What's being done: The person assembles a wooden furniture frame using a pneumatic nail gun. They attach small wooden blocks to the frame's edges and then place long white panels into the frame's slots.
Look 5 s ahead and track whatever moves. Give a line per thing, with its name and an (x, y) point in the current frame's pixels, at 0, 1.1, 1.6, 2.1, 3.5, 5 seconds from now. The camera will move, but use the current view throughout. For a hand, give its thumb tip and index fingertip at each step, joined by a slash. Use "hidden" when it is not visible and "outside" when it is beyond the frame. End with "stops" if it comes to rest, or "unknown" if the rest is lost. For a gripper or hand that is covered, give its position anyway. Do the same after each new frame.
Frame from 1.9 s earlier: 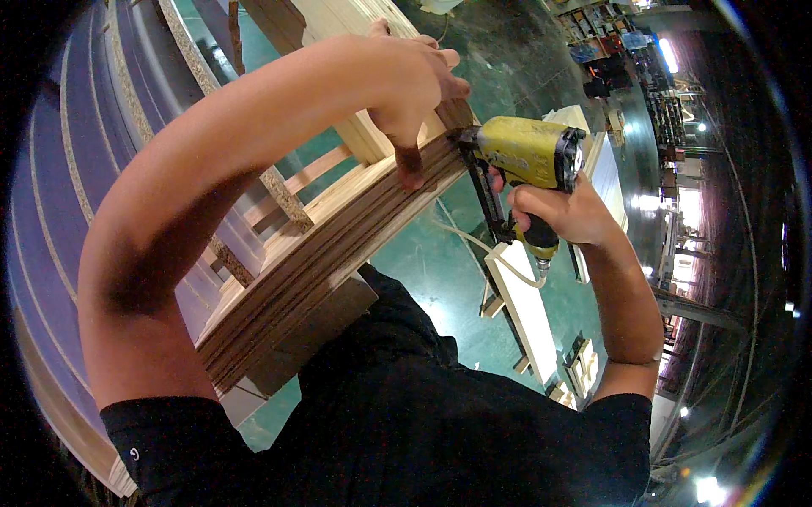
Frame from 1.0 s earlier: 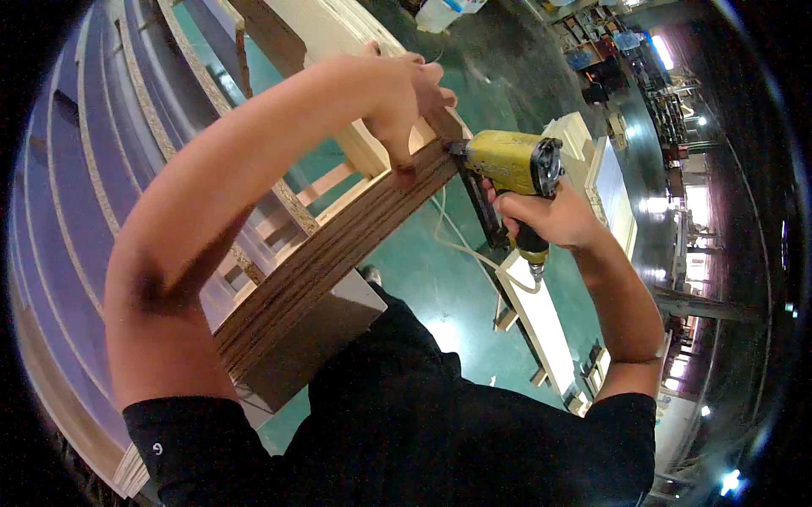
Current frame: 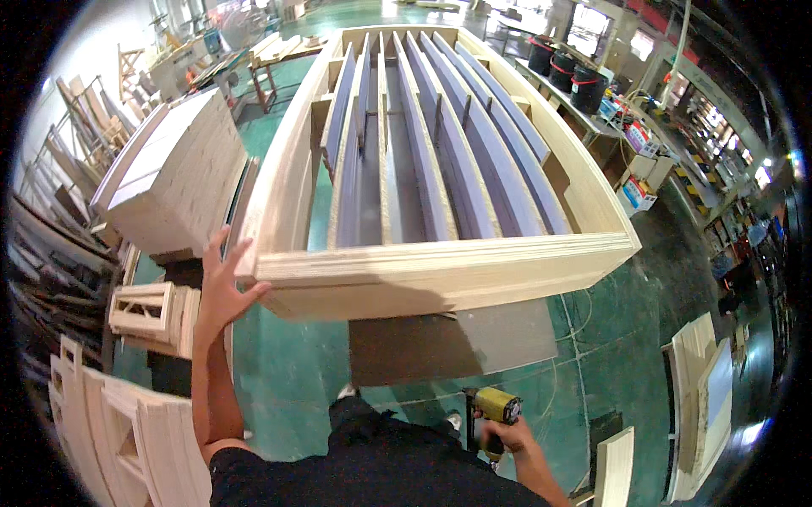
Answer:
yellow pneumatic nail gun: (491, 413) (349, 408) (352, 408) (343, 409) (345, 402) (344, 395)
left hand: (265, 281)/(252, 248) (272, 293)/(254, 260) (267, 297)/(262, 237) (260, 291)/(272, 243) stops
right hand: (482, 426)/(480, 407) (330, 419)/(344, 399) (330, 419)/(352, 401) (320, 421)/(335, 405) (326, 415)/(337, 399) (325, 407)/(348, 391)

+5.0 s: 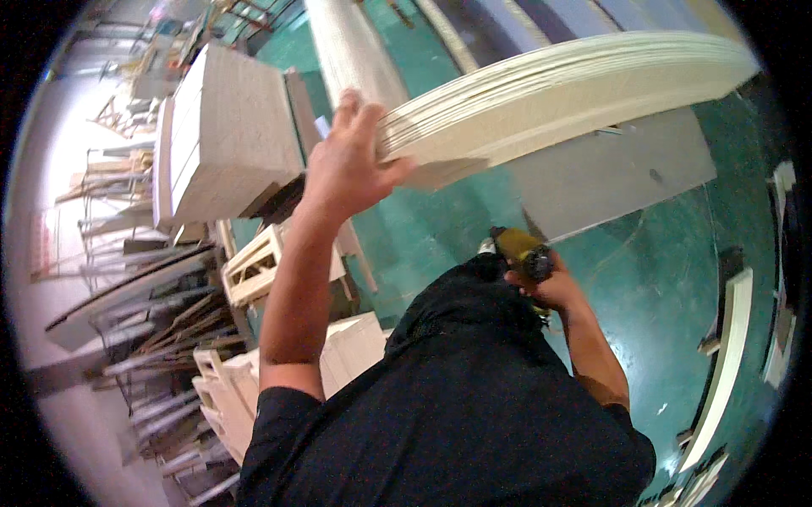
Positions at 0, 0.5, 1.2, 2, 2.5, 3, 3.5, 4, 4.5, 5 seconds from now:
yellow pneumatic nail gun: (521, 256) (513, 255) (505, 248) (447, 269) (405, 230) (402, 201) (403, 208) (416, 221) (442, 312) (449, 335)
left hand: (400, 164)/(379, 107) (380, 170)/(365, 119) (335, 172)/(359, 117) (366, 147)/(417, 122) (365, 150)/(410, 122) (369, 147)/(409, 119) (370, 148)/(410, 119) (368, 149)/(411, 121) (358, 161)/(391, 147) (358, 164)/(390, 142)
right hand: (506, 279)/(522, 250) (497, 279)/(504, 246) (483, 266)/(506, 235) (415, 275)/(460, 266) (359, 264)/(405, 217) (371, 237)/(420, 168) (370, 249)/(423, 174) (380, 257)/(437, 189) (426, 308)/(445, 300) (431, 337)/(451, 332)

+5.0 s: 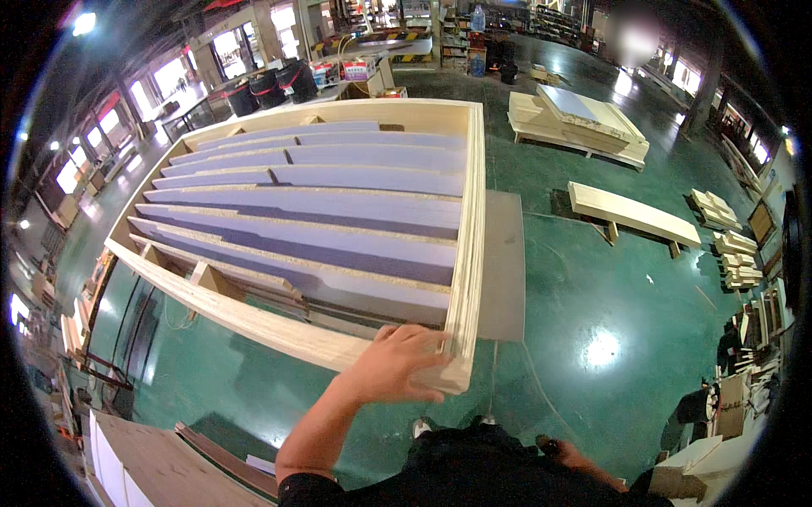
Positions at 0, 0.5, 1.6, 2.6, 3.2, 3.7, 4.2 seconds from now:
yellow pneumatic nail gun: (547, 445) (587, 404) hidden (481, 134) (359, 114) (339, 104) hidden
left hand: (438, 392)/(446, 359) (566, 356)/(560, 359) (567, 197)/(561, 199) (448, 134)/(445, 140) (389, 183)/(392, 186) (291, 164)/(293, 166) (271, 166)/(274, 169)
right hand: (542, 459)/(544, 444) (587, 405)/(587, 403) (598, 242)/(599, 244) (486, 133)/(483, 131) (357, 116)/(359, 116) (343, 104)/(347, 98) (309, 118)/(312, 119)

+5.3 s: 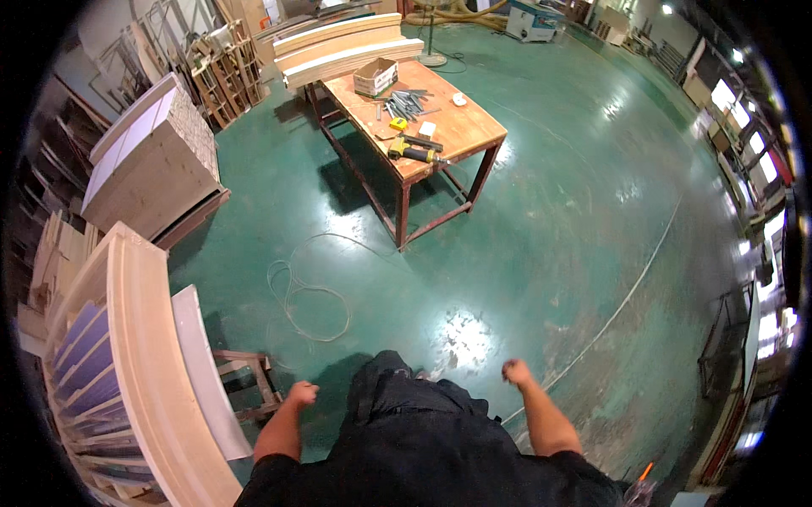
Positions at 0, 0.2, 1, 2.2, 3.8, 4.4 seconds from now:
bunch of metal nail strips: hidden hidden hidden (417, 102) (420, 91) (397, 230)
left hand: (317, 384)/(317, 390) (310, 369)/(312, 373) (413, 281)/(419, 283) (471, 268)/(473, 274) (481, 275)/(484, 278) (443, 330)/(444, 334)
right hand: (504, 366)/(502, 370) (510, 255)/(511, 255) (429, 122)/(422, 118) (424, 104)/(424, 100) (415, 96)/(419, 97) (385, 232)/(388, 234)

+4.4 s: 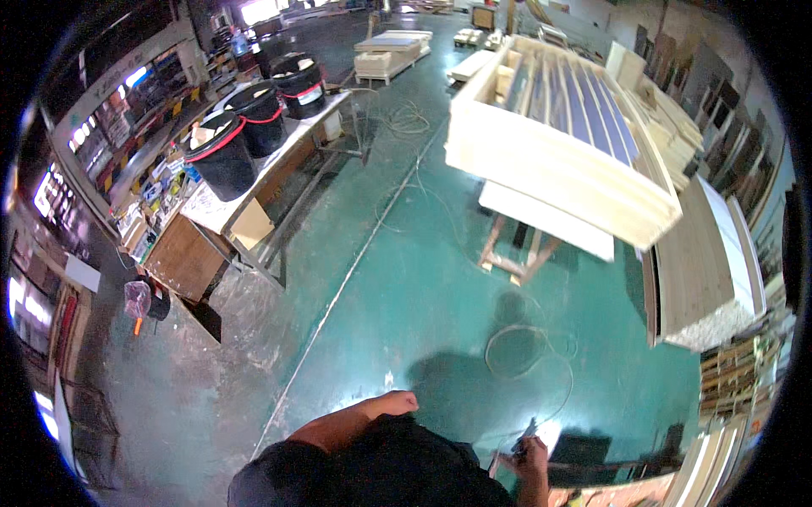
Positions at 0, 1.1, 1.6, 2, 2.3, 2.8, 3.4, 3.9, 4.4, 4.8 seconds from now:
yellow and black pneumatic nail gun: outside outside outside outside outside outside outside outside (547, 506) (608, 437)
bunch of metal nail strips: (520, 447) (357, 145) hidden hidden hidden hidden hidden hidden hidden hidden
left hand: (418, 406)/(414, 404) (319, 233)/(321, 241) (330, 170)/(331, 174) (375, 162)/(380, 167) (372, 166)/(376, 176) (368, 222)/(374, 228) (462, 267)/(459, 266) (480, 320)/(476, 319) (617, 292)/(617, 288) (658, 211)/(660, 195)
right hand: (528, 437)/(524, 439) (355, 145)/(357, 147) (335, 117)/(335, 114) (326, 108)/(319, 109) (332, 111)/(331, 110) (322, 187)/(324, 186) (352, 370)/(349, 373) (510, 488)/(517, 499) outside (592, 444)/(597, 448)

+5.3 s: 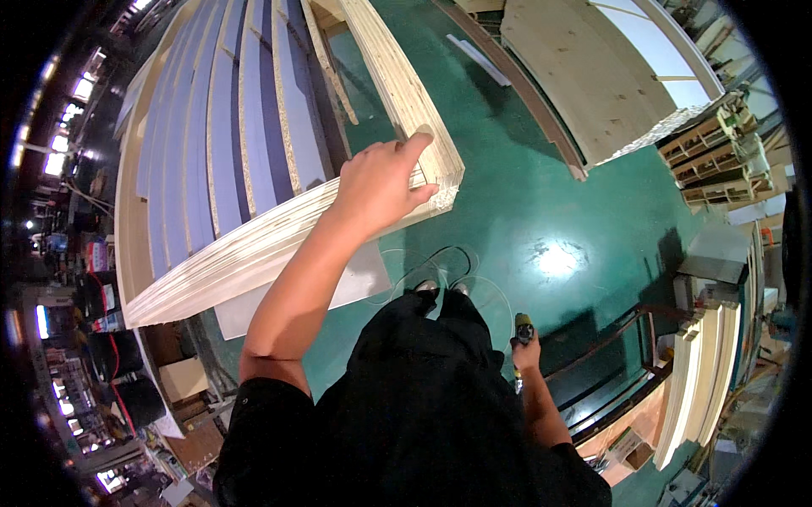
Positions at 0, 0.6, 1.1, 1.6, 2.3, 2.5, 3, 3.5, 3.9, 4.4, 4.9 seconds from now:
yellow and black pneumatic nail gun: (523, 333) (519, 302) (519, 300) (517, 298) (517, 300) (515, 298) (509, 297) (510, 294) (513, 295) (508, 298) (525, 297)
left hand: (428, 189)/(423, 141) (425, 193)/(442, 140) (425, 192)/(443, 140) (418, 195)/(440, 141) (421, 191)/(439, 142) (424, 191)/(439, 141) (431, 194)/(452, 145) (425, 190)/(451, 150) (424, 192)/(451, 148) (391, 201)/(447, 152) (387, 167)/(458, 144)
right hand: (514, 341)/(525, 330) (512, 312)/(520, 300) (512, 310)/(520, 300) (510, 308)/(519, 298) (510, 311)/(518, 299) (508, 309)/(516, 299) (503, 309)/(510, 298) (503, 304)/(510, 293) (505, 305)/(513, 294) (500, 309)/(509, 297) (516, 308)/(521, 300)

